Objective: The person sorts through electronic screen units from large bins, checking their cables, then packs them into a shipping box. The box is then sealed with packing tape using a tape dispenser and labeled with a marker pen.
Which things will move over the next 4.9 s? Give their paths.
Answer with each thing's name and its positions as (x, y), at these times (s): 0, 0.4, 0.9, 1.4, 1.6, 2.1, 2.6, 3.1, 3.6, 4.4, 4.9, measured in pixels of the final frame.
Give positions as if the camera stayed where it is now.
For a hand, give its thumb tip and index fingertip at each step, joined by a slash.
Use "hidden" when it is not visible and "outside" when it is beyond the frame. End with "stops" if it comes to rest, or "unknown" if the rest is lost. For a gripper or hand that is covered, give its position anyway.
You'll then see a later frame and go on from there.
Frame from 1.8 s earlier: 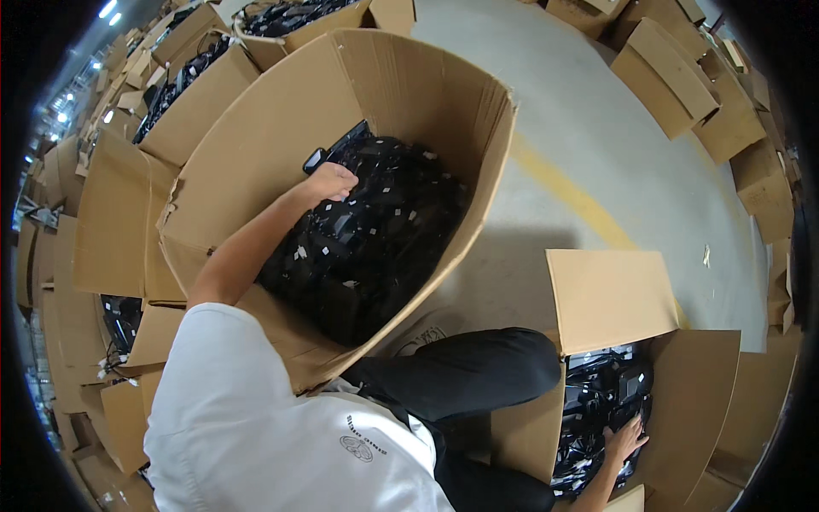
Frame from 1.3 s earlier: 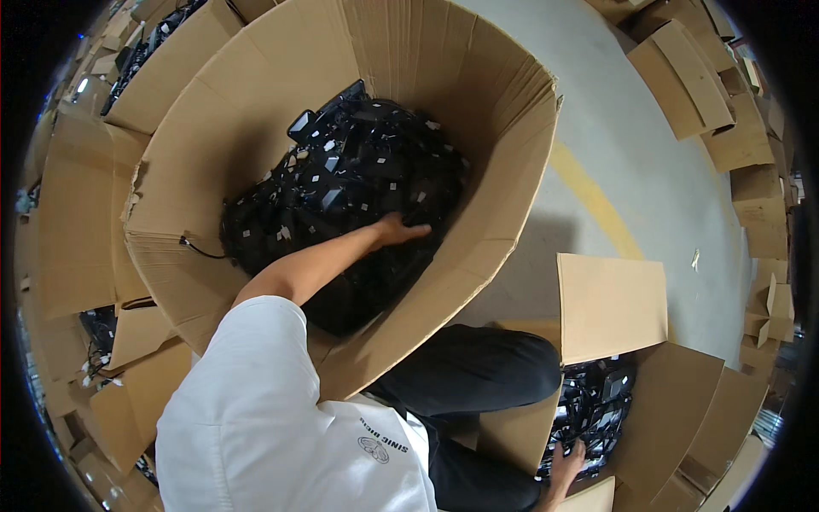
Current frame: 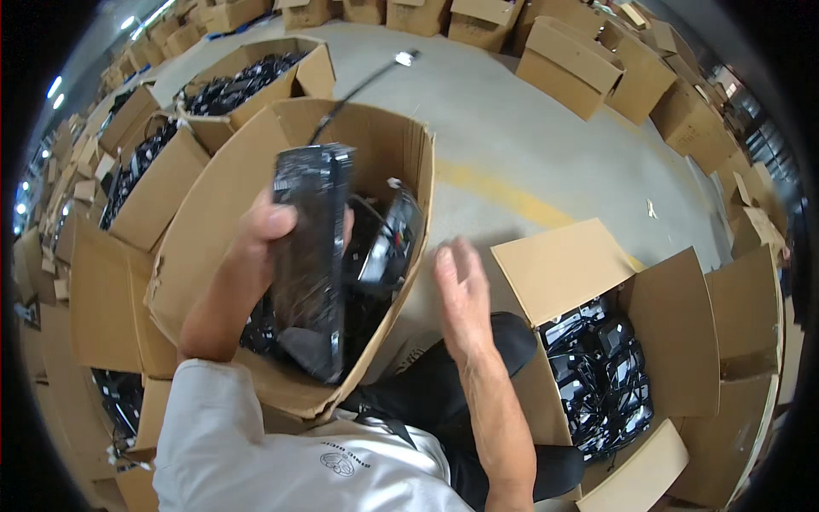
black screen unit with cable: (311, 256) (199, 273) (421, 191) (595, 298) (577, 303) (596, 379) hidden hidden hidden hidden hidden
black screen unit with cable: (388, 243) (345, 336) (594, 319) (577, 345) (568, 348) (585, 402) (615, 308) (594, 304) hidden hidden hidden
left hand: (283, 215)/(333, 192) (202, 152)/(233, 159) (424, 157)/(430, 142) (587, 356)/(587, 306) (579, 341)/(583, 300) (549, 406)/(575, 358) (608, 306)/(602, 302) (590, 301)/(582, 303) (629, 321)/(623, 321) (354, 268)/(338, 252) (355, 247)/(335, 236)
right hand: (441, 254)/(456, 241) (406, 292)/(377, 268) (594, 318)/(602, 306) (586, 361)/(615, 320) (564, 384)/(620, 335) (585, 428)/(643, 393) (624, 362)/(633, 357) (600, 350)/(611, 336) (585, 376)/(602, 360) (575, 422)/(581, 417) (572, 426)/(579, 421)

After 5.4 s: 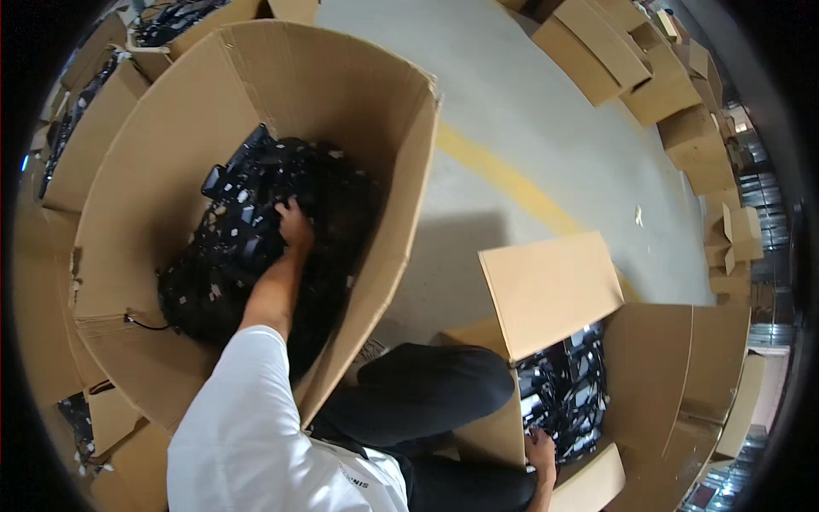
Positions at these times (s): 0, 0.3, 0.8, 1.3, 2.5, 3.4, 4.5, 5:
black screen unit with cable: hidden hidden (291, 247) (560, 393) (542, 430) hidden hidden hidden
black screen unit with cable: hidden hidden (433, 175) (545, 377) (504, 447) (564, 334) (540, 342) (540, 342)
left hand: (304, 215)/(293, 197) (265, 196)/(257, 191) (390, 188)/(410, 178) (618, 339)/(654, 285) (518, 431)/(519, 390) (603, 330)/(597, 263) (278, 304)/(266, 277) (262, 383)/(274, 354)
right hand: (524, 437)/(532, 431) (529, 431)/(534, 425) (513, 377)/(546, 308) (563, 427)/(556, 393) (531, 473)/(548, 448) (574, 346)/(567, 334) (539, 372)/(544, 374) (524, 377)/(532, 368)

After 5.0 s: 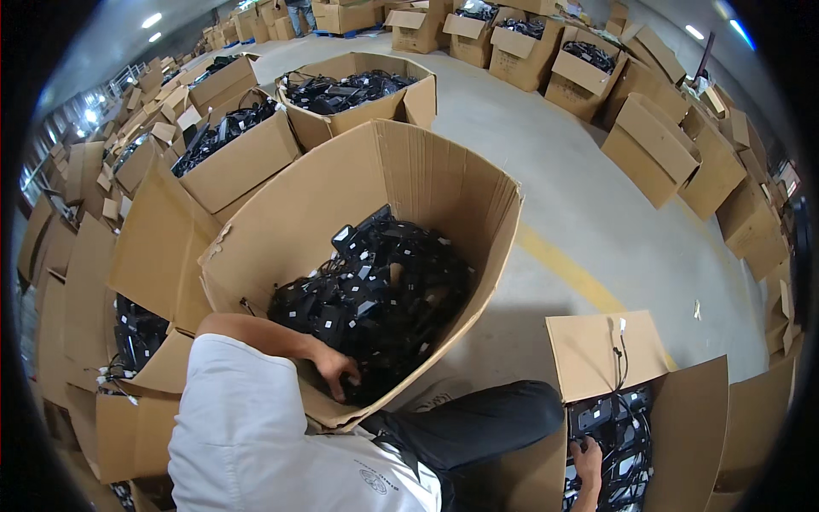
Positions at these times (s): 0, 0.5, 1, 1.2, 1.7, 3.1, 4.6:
black screen unit with cable: hidden hidden hidden (416, 270) (629, 367) (680, 488) (571, 487)
black screen unit with cable: hidden hidden hidden hidden (504, 377) (594, 423) (607, 489)
left hand: (342, 397)/(358, 383) (346, 385)/(374, 379) (377, 318)/(382, 323) (392, 270)/(397, 271) (715, 310)/(699, 308) (602, 410)/(601, 416) (575, 495)/(608, 482)
right hand: (573, 446)/(582, 440) (576, 444)/(584, 444) (585, 447)/(592, 441) (602, 419)/(607, 413) (636, 412)/(609, 291) (665, 498)/(678, 493) outside/(648, 501)

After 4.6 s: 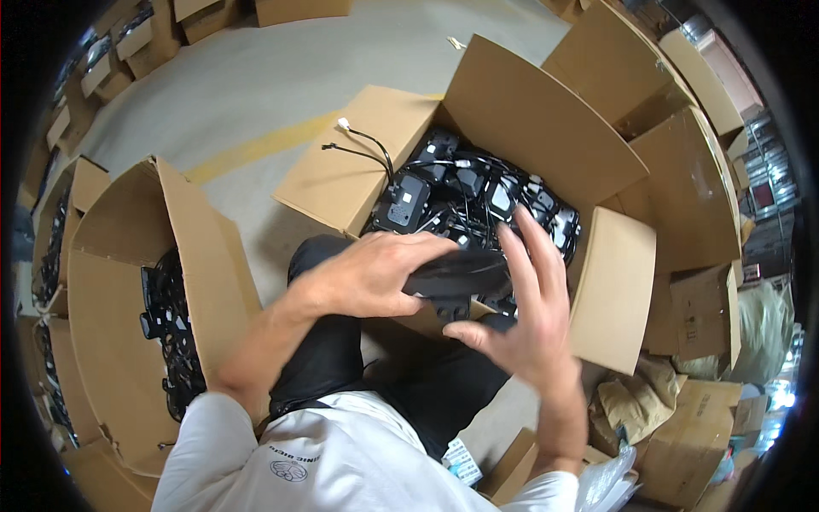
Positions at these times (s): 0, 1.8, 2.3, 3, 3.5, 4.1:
black screen unit with cable: (458, 275) (439, 218) (439, 218) (439, 218) hidden hidden
black screen unit with cable: hidden hidden (178, 337) (204, 318) (319, 312) (287, 291)
left hand: (430, 298)/(450, 251) (215, 365)/(195, 343) (189, 353)/(188, 354) (156, 296)/(182, 301) (247, 349)/(246, 346) (241, 361)/(210, 325)
right hand: (471, 305)/(512, 229) (487, 258)/(491, 265) (449, 242)/(450, 231) (207, 352)/(204, 324) (334, 322)/(323, 294) (338, 286)/(298, 271)

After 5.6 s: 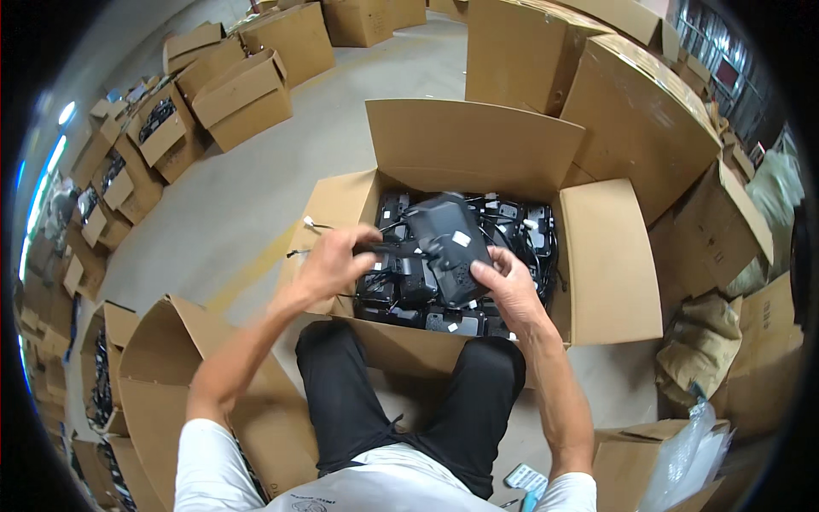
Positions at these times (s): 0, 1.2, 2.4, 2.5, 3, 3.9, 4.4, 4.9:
black screen unit with cable: (453, 250) (484, 241) hidden hidden hidden hidden hidden hidden
black screen unit with cable: hidden hidden (273, 319) (277, 331) (233, 390) (255, 312) (308, 375) (475, 257)
black screen unit with cable: hidden hidden hidden hidden (182, 400) (219, 294) (303, 334) hidden
left hand: (380, 264)/(382, 246) (285, 446)/(271, 433) (331, 450)/(324, 447) (301, 454)/(297, 448) (169, 409)/(173, 396) (232, 362)/(214, 320) (256, 354)/(262, 332) (390, 287)/(389, 281)
right hand: (475, 262)/(477, 249) (507, 293)/(513, 291) (273, 347)/(288, 309) (282, 359)/(295, 316) (258, 413)/(234, 375) (266, 360)/(279, 336) (316, 385)/(334, 315) (508, 268)/(506, 261)

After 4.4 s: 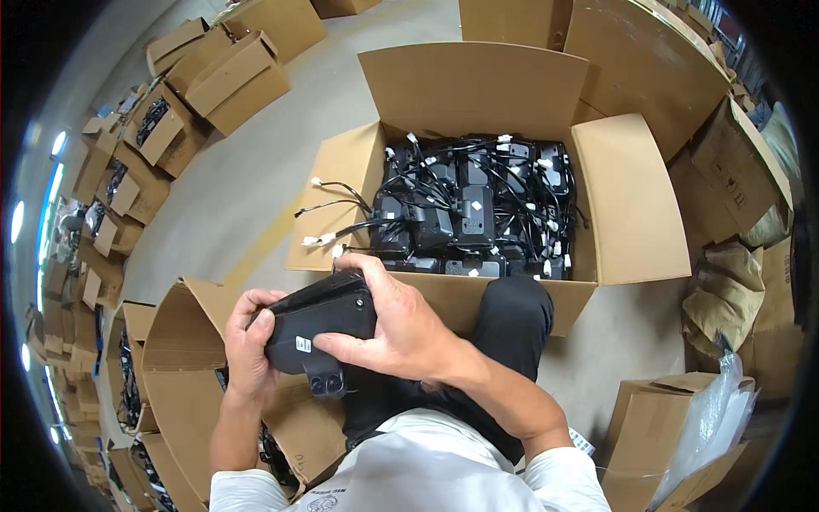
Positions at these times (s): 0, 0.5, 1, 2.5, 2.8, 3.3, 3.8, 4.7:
black screen unit with cable: (320, 333) (487, 195) (518, 244) hidden hidden hidden hidden hidden
black screen unit with cable: hidden hidden hidden hidden hidden hidden (242, 443) (169, 343)
black screen unit with cable: hidden hidden hidden hidden hidden hidden (257, 407) (291, 282)
left hand: (264, 316)/(271, 295) (401, 235)/(400, 230) (497, 200)/(512, 189) (296, 420)/(292, 424) (330, 420)/(323, 417) (340, 416)/(336, 401) (229, 440)/(232, 422) (139, 345)/(161, 288)
right hand: (328, 341)/(342, 263) (523, 202)/(520, 198) (525, 239)/(524, 255) (551, 217)/(565, 219) (553, 221)/(561, 223) (547, 225)/(554, 233) (545, 226)/(553, 228) (281, 276)/(283, 269)

